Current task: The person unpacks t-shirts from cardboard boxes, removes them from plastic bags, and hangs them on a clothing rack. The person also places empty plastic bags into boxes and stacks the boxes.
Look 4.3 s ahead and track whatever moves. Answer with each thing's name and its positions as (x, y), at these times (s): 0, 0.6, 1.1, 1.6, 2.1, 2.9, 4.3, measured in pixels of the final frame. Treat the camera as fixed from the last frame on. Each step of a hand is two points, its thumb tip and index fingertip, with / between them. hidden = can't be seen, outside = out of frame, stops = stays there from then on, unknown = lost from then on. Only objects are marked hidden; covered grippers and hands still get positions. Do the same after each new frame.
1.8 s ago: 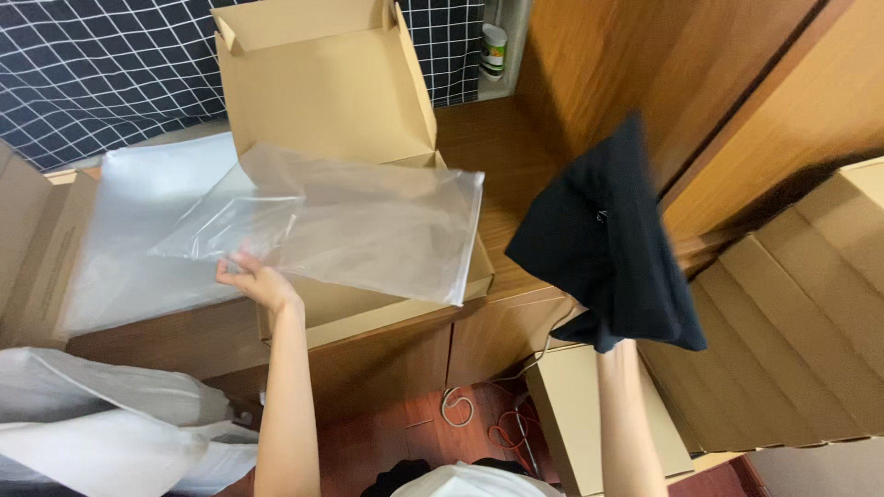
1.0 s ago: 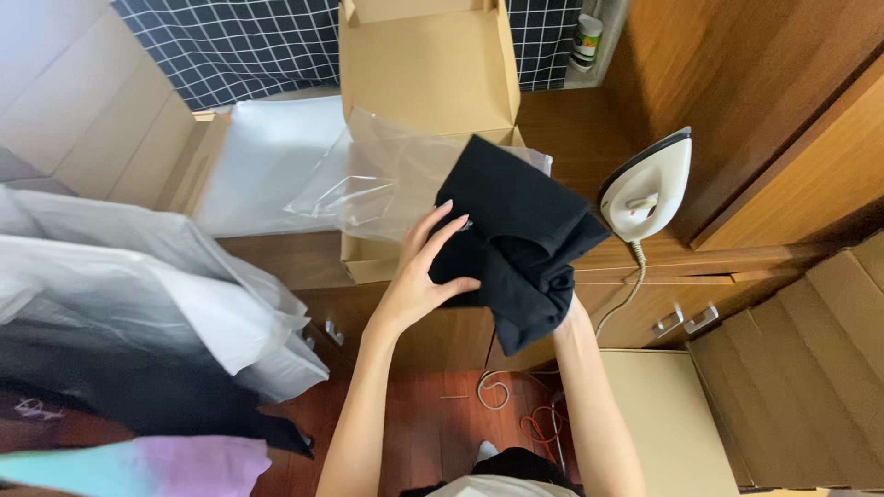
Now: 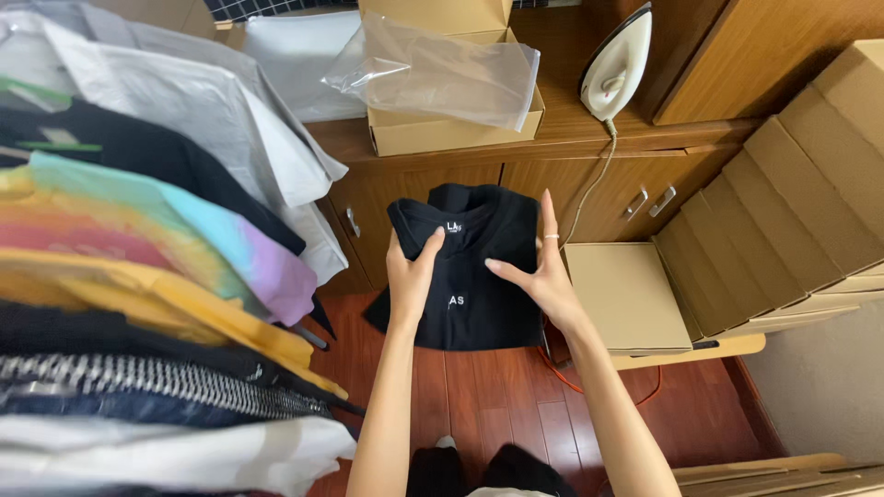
black LAAS t-shirt: (459, 273) outside outside outside outside hidden hidden
left hand: (444, 228)/(434, 227) (471, 431)/(436, 418) outside outside unknown
right hand: (494, 266)/(545, 195) (646, 416)/(653, 419) outside outside outside unknown

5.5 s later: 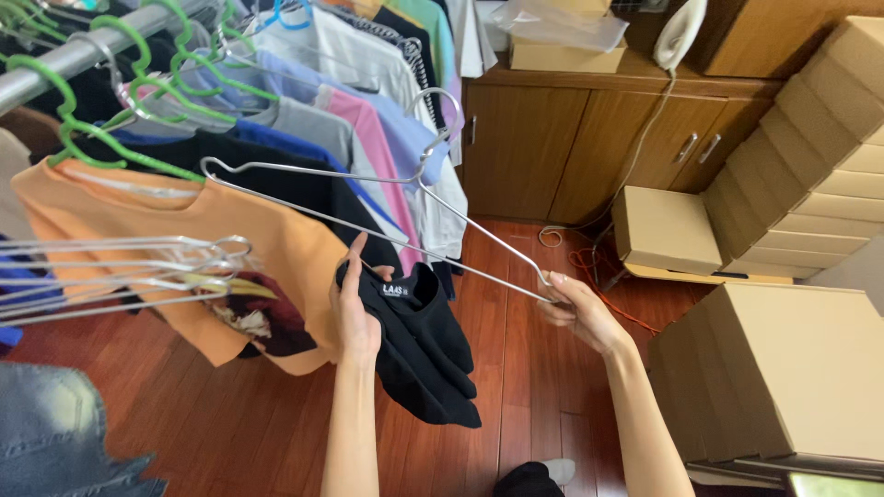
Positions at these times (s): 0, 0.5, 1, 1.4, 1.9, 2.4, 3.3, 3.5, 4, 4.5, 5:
black LAAS t-shirt: (418, 348) (437, 363) (424, 373) (406, 351) (385, 379) (406, 369) (462, 335) (466, 330) (476, 356) (447, 346) (353, 339)
silver wire hanger: (398, 207) (410, 276) (391, 288) (470, 239) (540, 202) (435, 269) (481, 258) (496, 258) (494, 274) (444, 261) (319, 253)
left hand: (356, 257)/(365, 247) (413, 237)/(419, 258) (379, 239)/(386, 266) (376, 260)/(380, 256) (395, 291)/(393, 298) (350, 273)/(358, 278) (370, 320)/(360, 313) (355, 311)/(357, 305) (384, 291)/(388, 297) (369, 296)/(367, 287) (202, 299)/(191, 286)
right hand: (550, 275)/(566, 300) (494, 306)/(489, 281) (433, 325)/(408, 302) (491, 237)/(489, 270) (503, 233)/(517, 272) (446, 274)/(467, 290) (493, 237)/(490, 239) (511, 243)/(505, 237) (485, 267)/(481, 263) (437, 262)/(430, 258) (406, 271)/(409, 275)

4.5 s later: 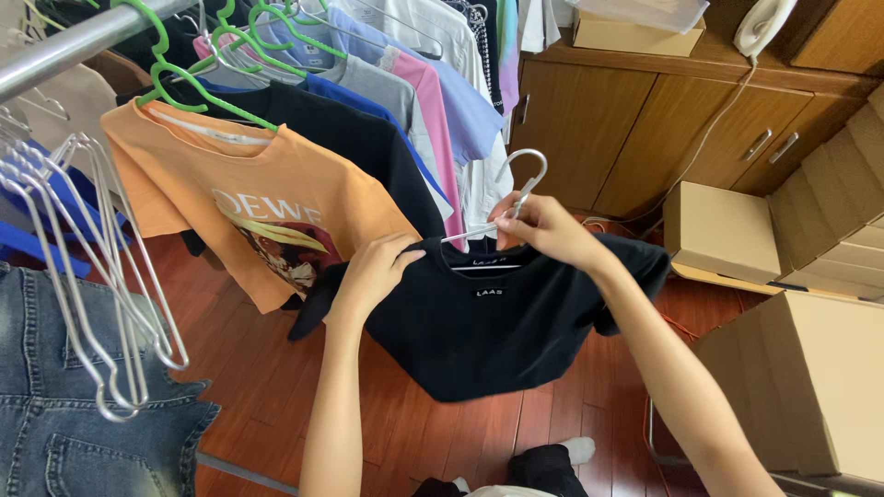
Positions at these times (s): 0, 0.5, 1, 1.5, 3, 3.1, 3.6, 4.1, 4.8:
black LAAS t-shirt: (486, 318) (395, 300) (316, 255) (309, 269) (287, 231) (298, 239) (298, 239) hidden hidden
silver wire hanger: (490, 235) (369, 216) (222, 120) (177, 127) (177, 127) (177, 127) hidden hidden hidden
left hand: (424, 253)/(422, 246) (272, 239)/(263, 225) (253, 198)/(237, 187) (233, 161)/(210, 157) (328, 110)/(299, 100) (336, 101)/(315, 94) (507, 59)/(506, 58) (593, 17)/(592, 19) outside/(643, 1)
right hand: (497, 226)/(489, 221) (462, 233)/(464, 238) (304, 166)/(313, 175) (264, 158)/(268, 168) (373, 109)/(361, 105) (404, 96)/(388, 93) (610, 34)/(595, 35) (670, 31)/(662, 32) (690, 20)/(689, 25)

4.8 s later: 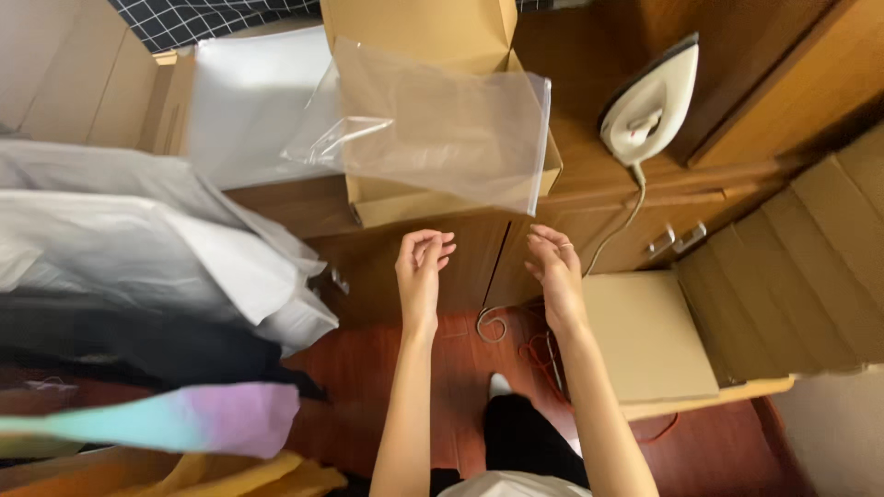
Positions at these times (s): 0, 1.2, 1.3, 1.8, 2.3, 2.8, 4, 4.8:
clear plastic zip bag: (435, 127) (420, 192) (421, 210) (470, 317) (588, 413) (699, 485) (544, 438) (435, 223)
left hand: (440, 240)/(442, 237) (344, 238)/(353, 229) (321, 264)/(331, 255) (304, 362)/(322, 361) (521, 383)/(491, 354) (773, 459)/(764, 448) (419, 483)/(414, 484) (299, 175)/(304, 173)
right hand: (538, 240)/(538, 231) (556, 204)/(565, 191) (567, 226)/(580, 220) (661, 374)/(675, 390) (816, 408)/(766, 416) (831, 445)/(799, 452) (744, 373)/(738, 378) (548, 144)/(544, 148)

